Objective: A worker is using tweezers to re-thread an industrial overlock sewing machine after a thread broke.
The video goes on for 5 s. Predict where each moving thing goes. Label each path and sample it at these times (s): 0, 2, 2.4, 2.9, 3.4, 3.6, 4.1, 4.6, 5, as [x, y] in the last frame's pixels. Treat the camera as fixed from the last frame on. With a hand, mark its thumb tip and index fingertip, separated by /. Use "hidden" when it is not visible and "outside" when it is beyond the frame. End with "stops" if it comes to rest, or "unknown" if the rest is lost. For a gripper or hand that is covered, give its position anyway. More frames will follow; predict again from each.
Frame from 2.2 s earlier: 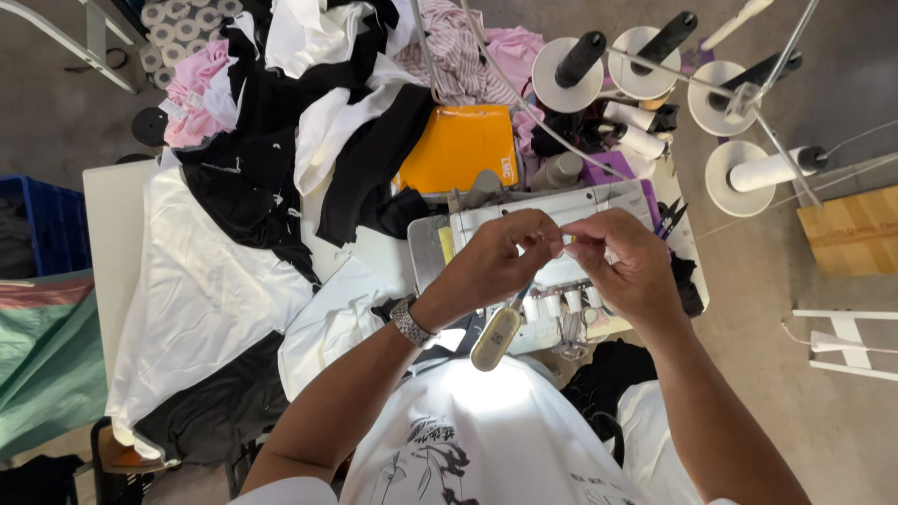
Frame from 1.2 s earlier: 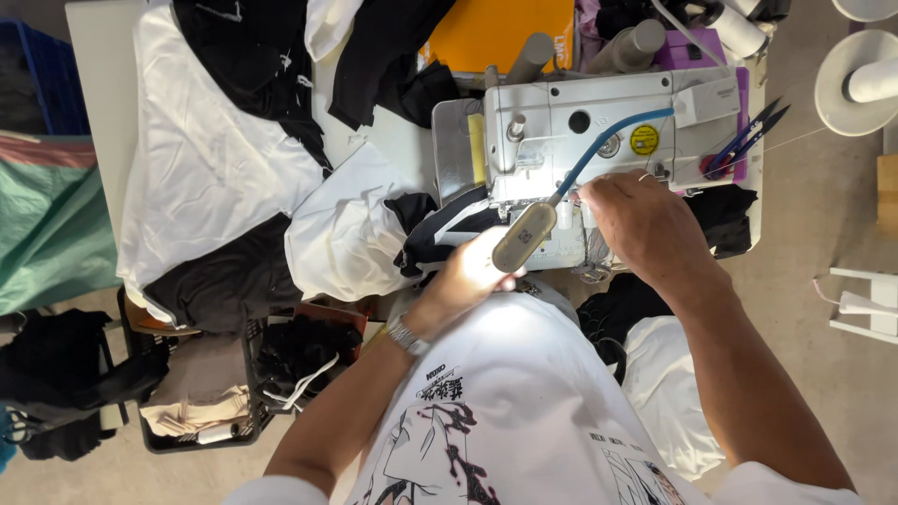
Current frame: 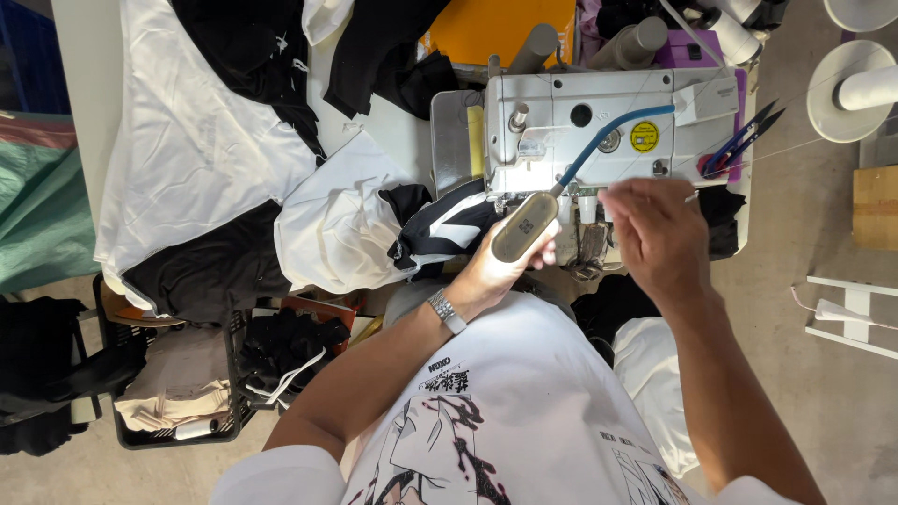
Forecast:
metal tweezers: [688, 198] hidden [590, 270] [603, 263] [618, 260] [619, 257] [678, 226] [726, 201] [569, 294]
white sewing thread: [596, 195] [602, 224] [557, 246] [547, 255] [553, 250] [548, 252] [563, 229] [524, 198] [497, 226]
left hand: [561, 234]/[558, 239] outside [282, 158]/[285, 145] [456, 300]/[464, 290] [542, 273]/[545, 257] [538, 268]/[544, 262] [504, 231]/[507, 229] [498, 232]/[502, 228] [492, 233]/[496, 232]
right hand: [609, 207]/[602, 207] [603, 240]/[600, 241] [572, 257]/[570, 256] [584, 246]/[584, 242] [565, 250]/[561, 250] [558, 250]/[555, 247] [669, 248]/[670, 240] [711, 210]/[726, 203] [557, 294]/[558, 287]

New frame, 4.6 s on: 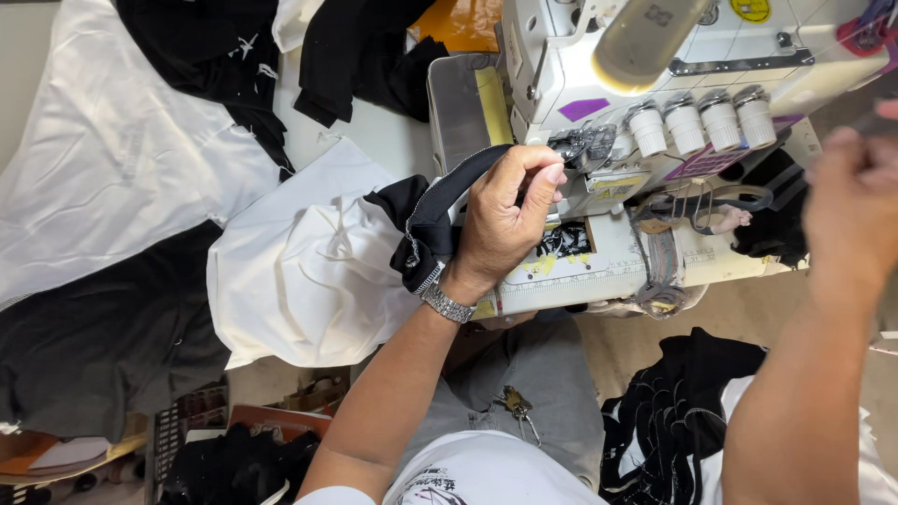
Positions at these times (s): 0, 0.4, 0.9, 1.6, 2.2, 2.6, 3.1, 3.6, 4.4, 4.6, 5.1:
metal tweezers: [870, 126] [662, 318] [630, 201] [631, 154] [589, 253] [632, 239] [612, 227] [612, 225] [712, 128] [718, 92] [719, 116]
white sewing thread: [570, 168] [553, 165] [558, 160] [559, 160] [564, 167] [598, 190] [596, 198] [595, 196] [679, 108] [677, 78] [675, 104]
left hand: [554, 180]/[557, 176] [545, 179]/[550, 180] [546, 171]/[553, 171] [548, 173]/[552, 180] [554, 176]/[559, 181] [576, 188]/[588, 189] [588, 209]/[590, 197] [586, 206]/[588, 197] [584, 216]/[585, 206] [567, 210]/[571, 211] [564, 208]/[569, 214]
right hand: [848, 148]/[871, 128] [643, 321]/[639, 312] [616, 224]/[608, 194] [633, 172]/[619, 178] [592, 271]/[587, 249] [642, 248]/[633, 236] [616, 244]/[609, 241] [618, 242]/[611, 238] [719, 150]/[716, 163] [729, 116]/[733, 125] [724, 137]/[736, 136]

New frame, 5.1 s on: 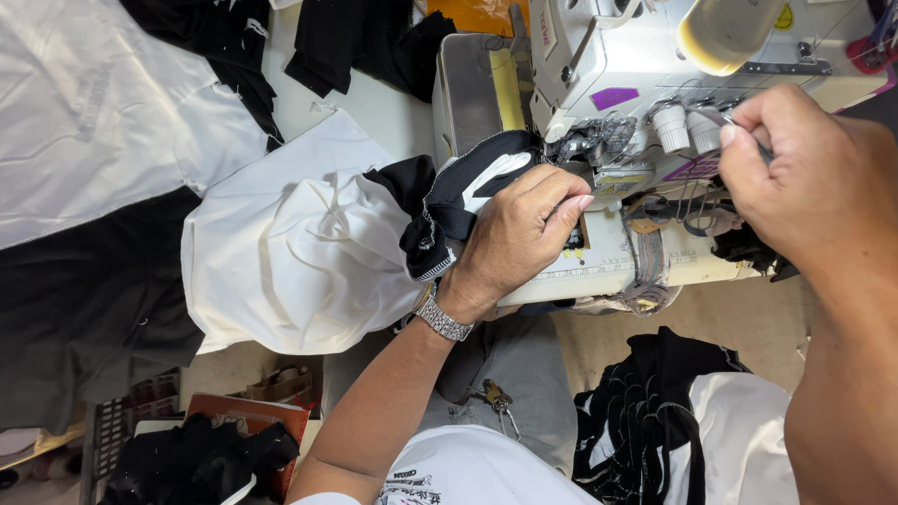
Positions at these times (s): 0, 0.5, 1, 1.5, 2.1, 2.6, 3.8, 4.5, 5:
metal tweezers: [732, 123] [733, 93] [735, 132] [731, 99] [728, 91] stops
white sewing thread: [690, 108] [688, 74] [693, 117] [668, 76] [668, 72] [665, 76] stops
left hand: [582, 203]/[584, 209] [581, 202]/[583, 210] [655, 164]/[654, 112] [656, 100]/[659, 96] [648, 101]/[651, 96] [647, 102]/[650, 98] [645, 104]/[647, 100] stops
right hand: [736, 145]/[747, 145] [728, 110]/[745, 111] [746, 160]/[756, 156] [734, 119]/[748, 114] [734, 110]/[753, 103] [729, 113]/[747, 108] [729, 118]/[748, 112] [728, 113]/[745, 101] [725, 117]/[743, 104]

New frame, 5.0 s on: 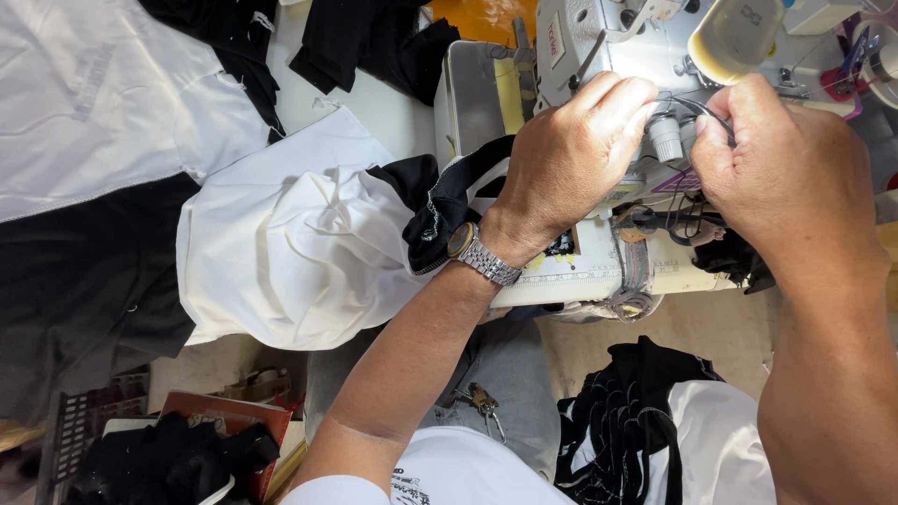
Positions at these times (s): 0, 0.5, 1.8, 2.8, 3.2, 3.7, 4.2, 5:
metal tweezers: [714, 115] [710, 128] [703, 201] [675, 181] [659, 173] [657, 177] [657, 180] [630, 194]
white sewing thread: [662, 97] [662, 108] [656, 217] [674, 152] hidden hidden hidden [603, 183]
left hand: [647, 120]/[647, 117] [648, 124]/[646, 124] [644, 228]/[639, 225] [688, 120]/[673, 134] [677, 98]/[671, 113] [668, 107]/[661, 120] [654, 118]/[647, 131] [611, 211]/[600, 194]
right hand: [717, 136]/[733, 125] [712, 147]/[733, 146] [674, 211]/[673, 190] [659, 175]/[645, 184] [648, 149]/[644, 149] [640, 153]/[642, 146] [630, 155]/[631, 174] [629, 173]/[629, 175]

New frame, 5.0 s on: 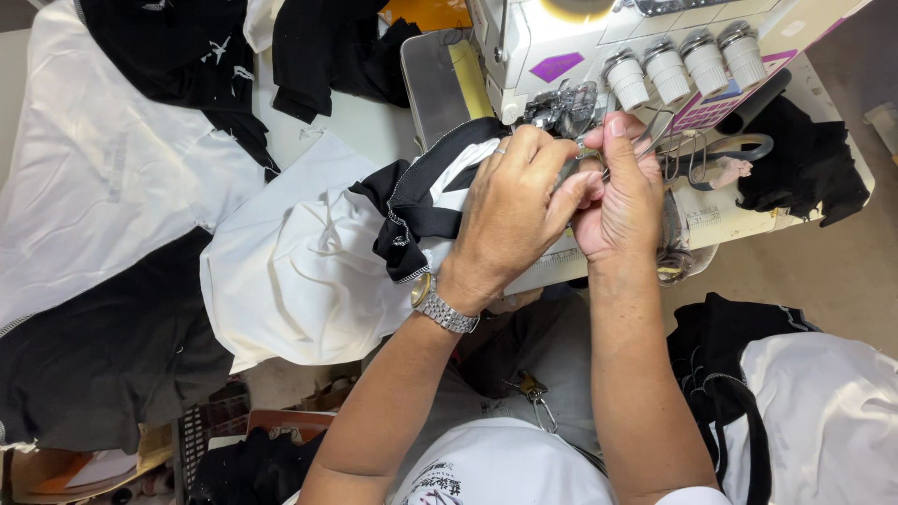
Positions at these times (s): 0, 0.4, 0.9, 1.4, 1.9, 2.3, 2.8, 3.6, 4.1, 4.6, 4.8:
metal tweezers: [624, 151] [638, 143] [618, 197] [614, 181] [627, 174] [622, 176] [646, 189] [605, 129] [608, 124] [605, 119] [601, 119]
left hand: [587, 181]/[575, 164] [596, 172]/[595, 172] [565, 171]/[566, 177] [567, 174]/[563, 178] [561, 173]/[565, 169] [578, 177]/[576, 173] [557, 168]/[557, 172] stops
right hand: [617, 129]/[618, 131] [617, 128]/[617, 128] [623, 204]/[613, 185] [617, 186]/[604, 189] [629, 180]/[623, 189] [625, 184]/[620, 192] [652, 172]/[643, 181] [600, 140]/[611, 154] [604, 130]/[614, 146] stops

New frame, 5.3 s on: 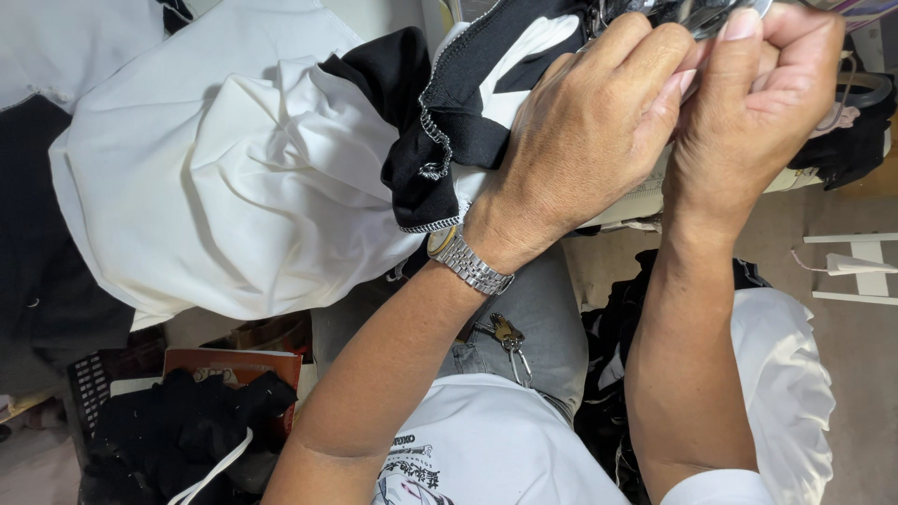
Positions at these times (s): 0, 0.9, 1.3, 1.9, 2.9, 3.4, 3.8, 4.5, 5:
metal tweezers: [755, 8] [714, 135] [644, 202] outside hidden hidden hidden hidden hidden
white sewing thread: hidden [721, 85] [711, 109] [701, 142] [655, 197] [654, 132] [663, 122] [715, 47] [692, 33]
left hand: [682, 88]/[668, 87] [725, 83]/[698, 99] [701, 117]/[684, 129] [684, 172]/[676, 185] [628, 227]/[634, 220] [661, 175]/[667, 166] [662, 174]/[663, 168] [721, 37]/[698, 66] [673, 31]/[659, 63]
right hand: [751, 19]/[748, 43] [711, 156]/[710, 168] [660, 227]/[653, 203] outside/[897, 86] [718, 130]/[699, 131] [658, 67]/[689, 63] [679, 79]/[676, 98] [705, 100]/[714, 81] [706, 40]/[688, 54]

